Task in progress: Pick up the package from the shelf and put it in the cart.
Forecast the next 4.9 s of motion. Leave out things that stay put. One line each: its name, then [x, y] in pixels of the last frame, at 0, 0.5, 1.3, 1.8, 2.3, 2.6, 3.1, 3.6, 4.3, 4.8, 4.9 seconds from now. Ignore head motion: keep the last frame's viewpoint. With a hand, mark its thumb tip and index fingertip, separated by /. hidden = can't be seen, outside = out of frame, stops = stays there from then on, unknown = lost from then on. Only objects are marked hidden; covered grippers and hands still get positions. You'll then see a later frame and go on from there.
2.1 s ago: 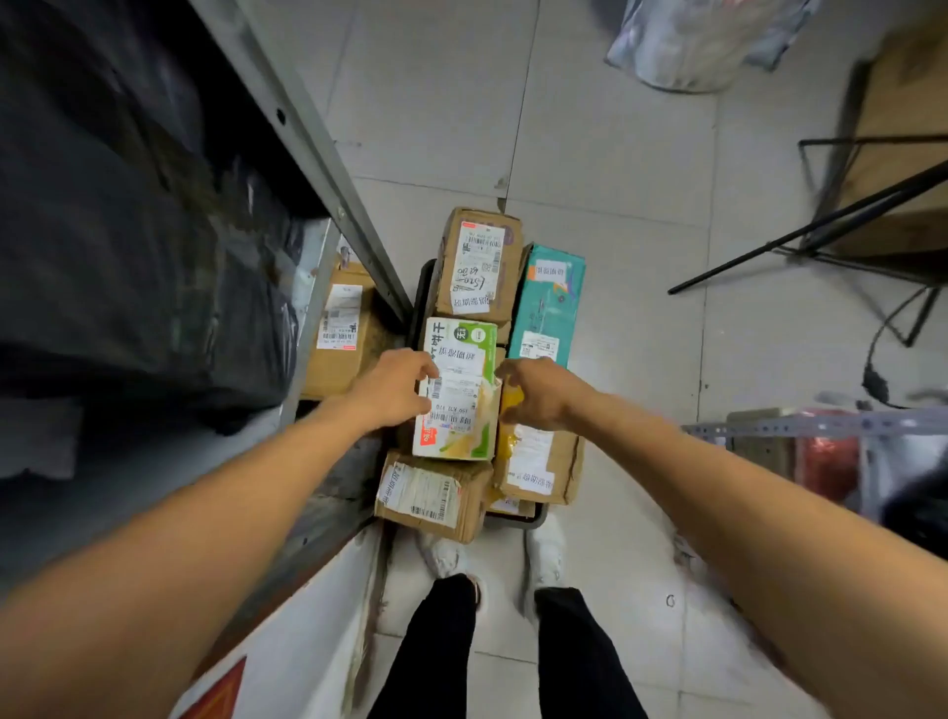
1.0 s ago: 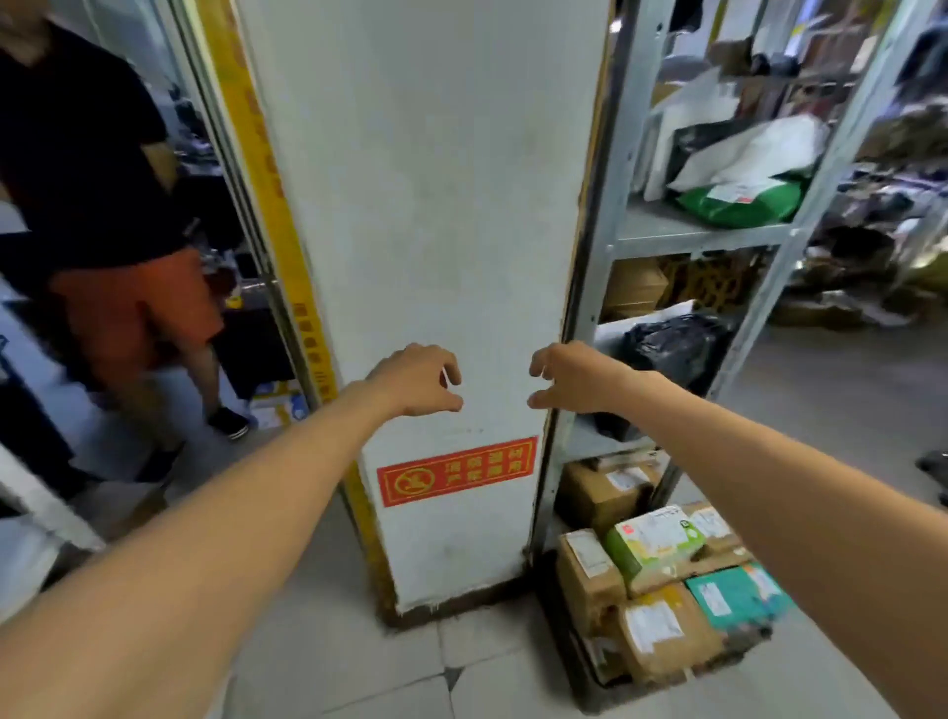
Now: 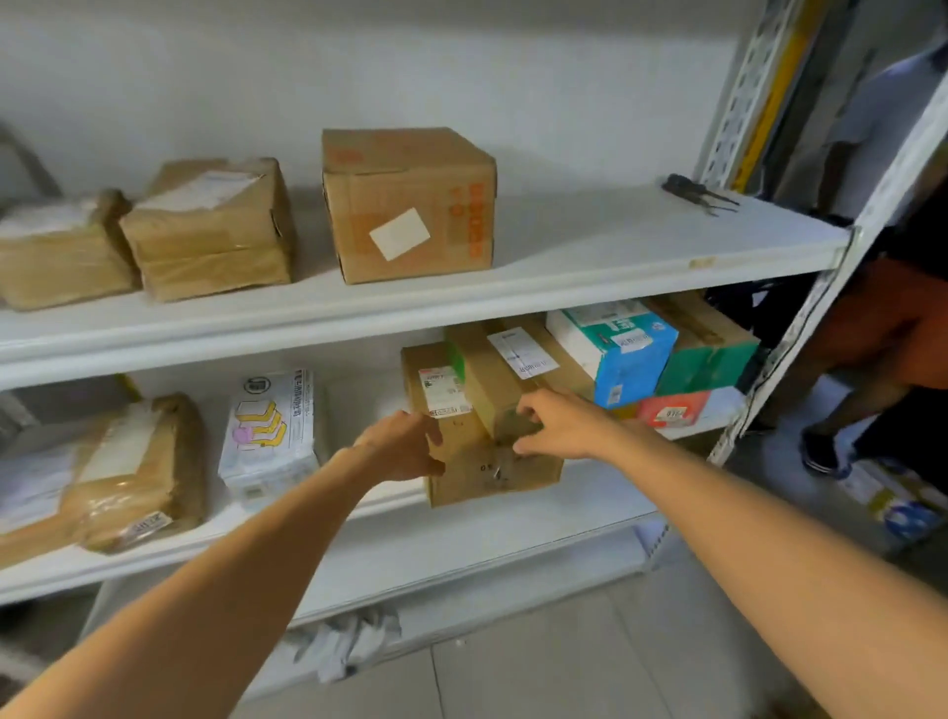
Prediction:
flat cardboard box with green-printed tape: [515, 371] [515, 371] [502, 379] [481, 391] [485, 412] [493, 410] [506, 411] [544, 424] [893, 704] outside hidden
left hand: [445, 467]/[443, 441] [499, 429]/[482, 402] [480, 411]/[459, 404] [459, 413]/[435, 401] [456, 459]/[430, 418] [457, 459]/[432, 412] [469, 461]/[438, 398] [481, 460]/[478, 396] [750, 655]/[810, 568] outside outside
right hand: [512, 444]/[517, 407] [570, 427]/[585, 395] [543, 413]/[569, 386] [511, 411]/[538, 375] [539, 455]/[550, 399] [541, 464]/[556, 369] [556, 468]/[564, 389] [565, 494]/[600, 424] outside unknown

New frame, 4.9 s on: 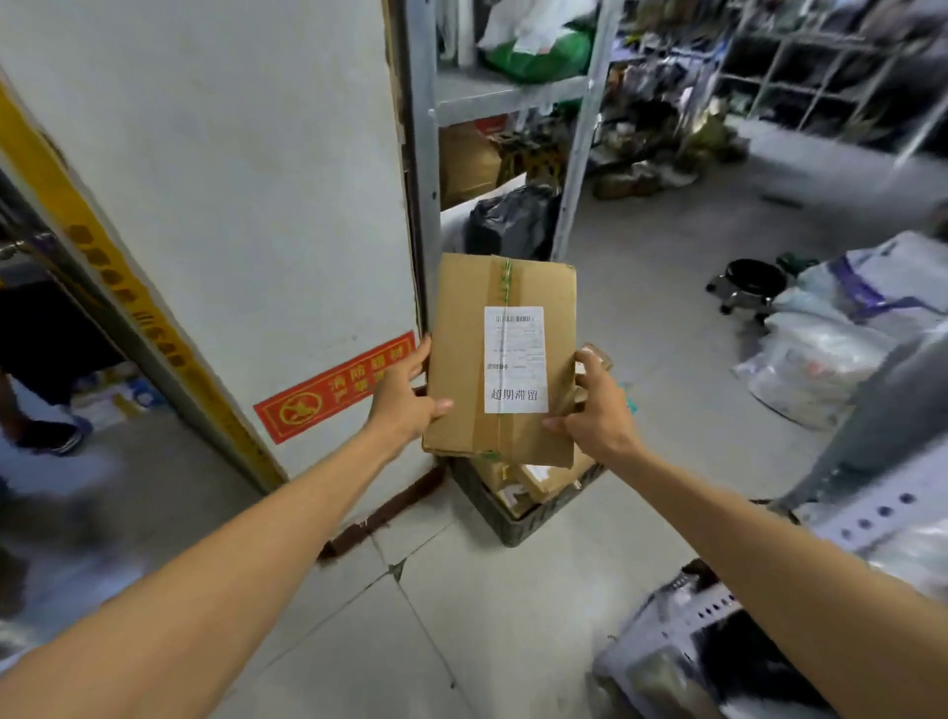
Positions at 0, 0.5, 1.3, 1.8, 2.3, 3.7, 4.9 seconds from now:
flat cardboard box with green-printed tape: [502, 359] [584, 318] [604, 397] [574, 445] [565, 446] [575, 330] hidden
left hand: [454, 406]/[425, 334] [534, 336]/[534, 287] [569, 382]/[577, 355] [552, 419]/[562, 398] [548, 426]/[563, 403] [599, 226]/[601, 216] outside
right hand: [543, 423]/[567, 357] [594, 363]/[625, 327] [614, 406]/[640, 389] [579, 454]/[603, 441] [569, 456]/[592, 443] [636, 235]/[653, 223] outside

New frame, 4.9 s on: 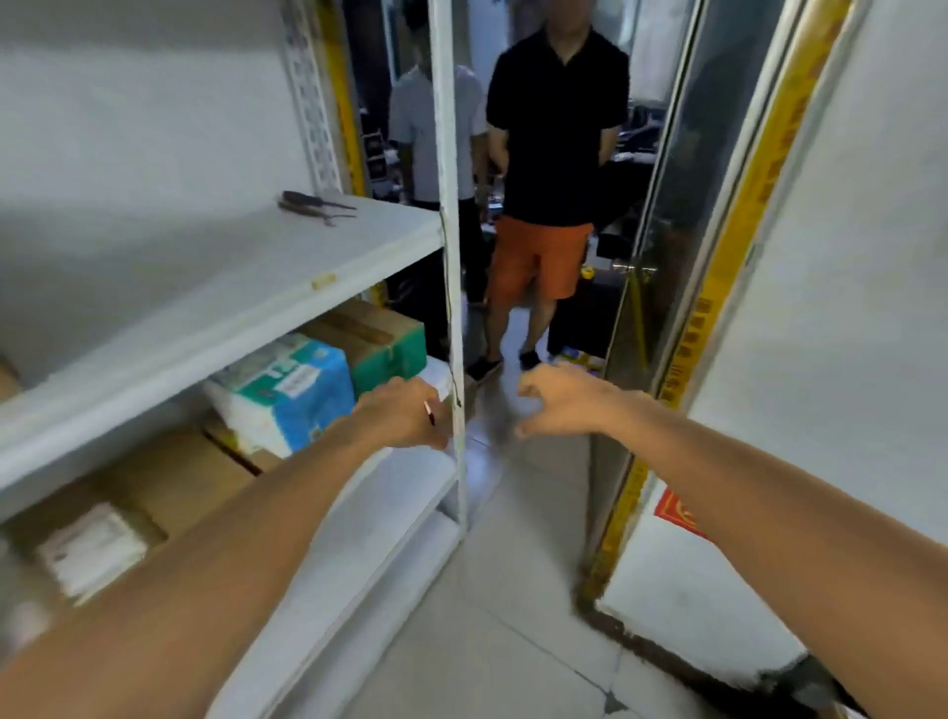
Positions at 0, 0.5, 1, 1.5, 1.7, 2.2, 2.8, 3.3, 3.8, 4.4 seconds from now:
large brown cardboard box with handwriting: [133, 519] [133, 519] [133, 519] [134, 544] [138, 546] [73, 648] [67, 665] [28, 699] outside outside
left hand: [449, 450]/[440, 424] [267, 489]/[248, 471] [121, 651]/[81, 640] [128, 609]/[67, 622] [126, 620]/[56, 632] outside outside outside outside outside
right hand: [516, 429]/[527, 403] [345, 434]/[331, 399] [248, 535]/[240, 493] [229, 529]/[256, 489] [231, 538]/[255, 485] [168, 624]/[200, 531] [177, 625]/[195, 545] [190, 639]/[206, 557] [168, 657]/[182, 578] [187, 615]/[189, 590]

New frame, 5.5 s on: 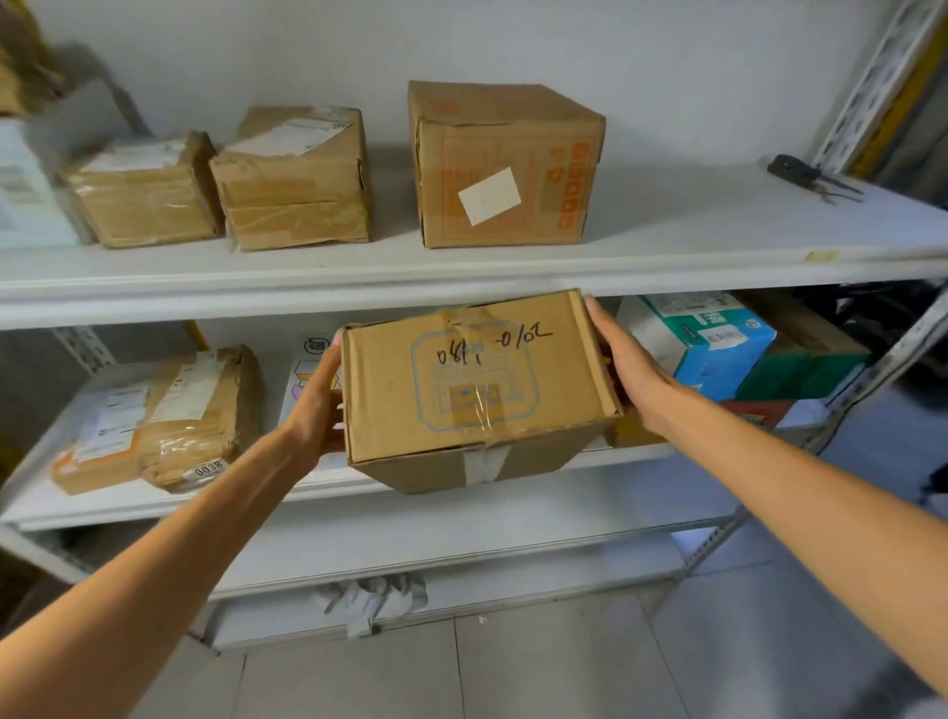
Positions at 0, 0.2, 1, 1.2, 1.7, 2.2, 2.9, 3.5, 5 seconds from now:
blue and teal carton: [699, 342] [699, 342] [699, 342] [699, 342] [699, 342] [699, 342] [699, 342] [699, 342] [685, 361]
left hand: [345, 335]/[381, 400] [351, 334]/[391, 399] [407, 407]/[403, 370] [415, 405]/[401, 373] [422, 404]/[399, 379] [477, 410]/[469, 368] [635, 412]/[611, 382] [677, 384]/[636, 350] [675, 352]/[644, 321]
right hand: [588, 285]/[560, 323] [585, 289]/[571, 327] [531, 406]/[531, 359] [527, 397]/[530, 356] [520, 394]/[532, 362] [560, 416]/[577, 387] [714, 434]/[746, 433] [800, 381]/[805, 367] [731, 364]/[722, 317]

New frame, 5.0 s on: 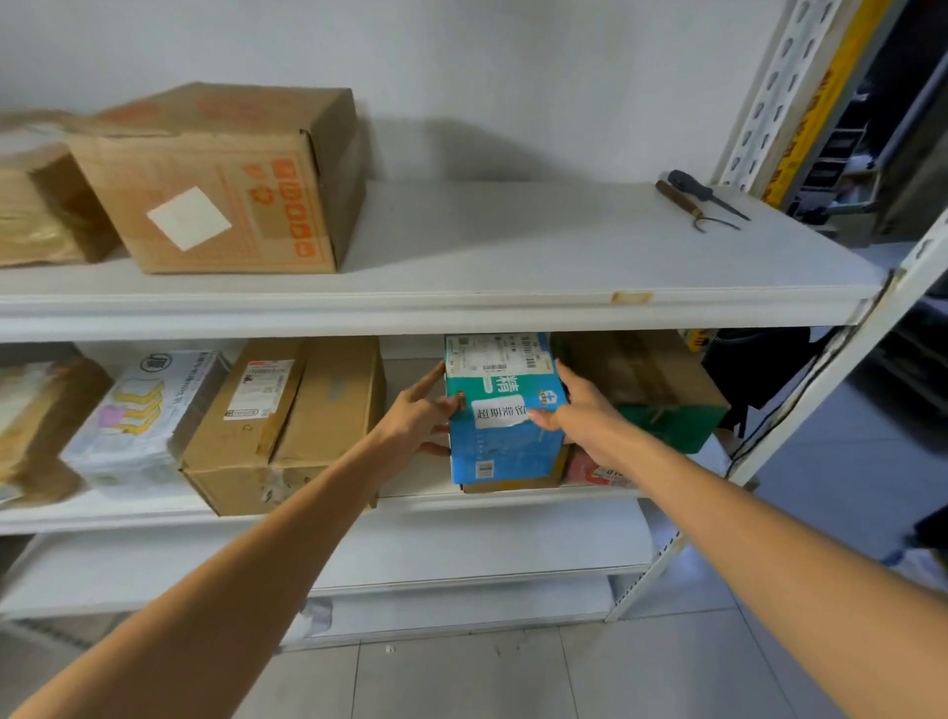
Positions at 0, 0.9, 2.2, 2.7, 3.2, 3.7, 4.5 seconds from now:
blue and teal carton: [504, 408] [503, 511] hidden hidden hidden hidden hidden
left hand: [463, 402]/[449, 361] [423, 498]/[458, 438] unknown
right hand: [531, 419]/[543, 361] [490, 587]/[548, 514] unknown

